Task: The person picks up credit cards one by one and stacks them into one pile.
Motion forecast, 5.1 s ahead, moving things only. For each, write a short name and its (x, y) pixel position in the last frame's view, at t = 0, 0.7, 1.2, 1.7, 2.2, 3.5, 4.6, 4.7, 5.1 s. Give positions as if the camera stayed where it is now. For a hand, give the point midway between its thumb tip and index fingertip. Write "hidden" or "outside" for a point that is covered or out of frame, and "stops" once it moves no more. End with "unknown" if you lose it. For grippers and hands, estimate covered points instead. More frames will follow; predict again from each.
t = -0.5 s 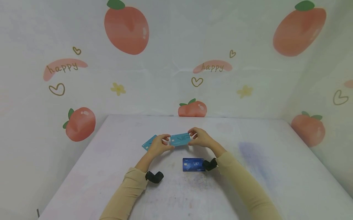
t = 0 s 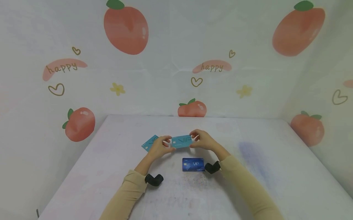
teal VIP card: (181, 141) (184, 143) (186, 145) (188, 146) (190, 148) (192, 154) (193, 158) stops
left hand: (172, 144) (174, 145) (176, 147) (177, 149) (179, 150) (181, 155) (182, 160) stops
right hand: (188, 142) (191, 143) (193, 146) (195, 148) (197, 150) (199, 155) (200, 159) stops

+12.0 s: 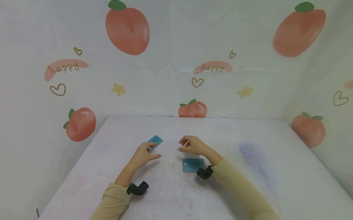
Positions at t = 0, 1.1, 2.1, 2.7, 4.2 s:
left hand: (156, 151) (142, 151) stops
right hand: (178, 148) (161, 145) (159, 144) stops

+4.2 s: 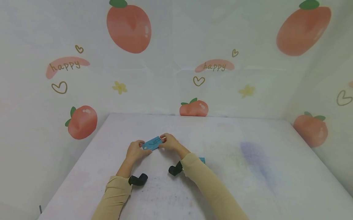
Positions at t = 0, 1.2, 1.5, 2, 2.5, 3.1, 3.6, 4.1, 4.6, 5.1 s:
teal VIP card: (152, 144) (158, 143) (160, 143) (164, 141) (167, 141) (170, 141) (173, 142) (176, 143) (179, 144) (182, 145)
left hand: (145, 148) (150, 145) (151, 144) (154, 143) (156, 145) (159, 144) (162, 145) (165, 145) (168, 146) (170, 147)
right hand: (157, 143) (163, 142) (165, 142) (170, 141) (174, 141) (176, 141) (180, 142) (183, 143) (187, 144) (190, 146)

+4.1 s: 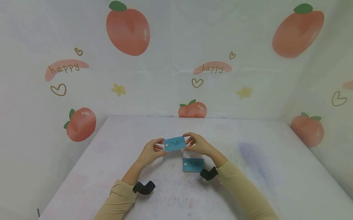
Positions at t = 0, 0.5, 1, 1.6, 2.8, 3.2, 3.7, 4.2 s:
teal VIP card: (175, 144) (178, 145) (181, 146) (184, 147) (189, 150) (190, 153) (192, 156) (192, 158)
left hand: (164, 146) (167, 147) (170, 148) (172, 150) (178, 152) (179, 155) (181, 157) (181, 159)
right hand: (182, 144) (186, 145) (189, 146) (191, 148) (197, 152) (198, 155) (199, 157) (200, 159)

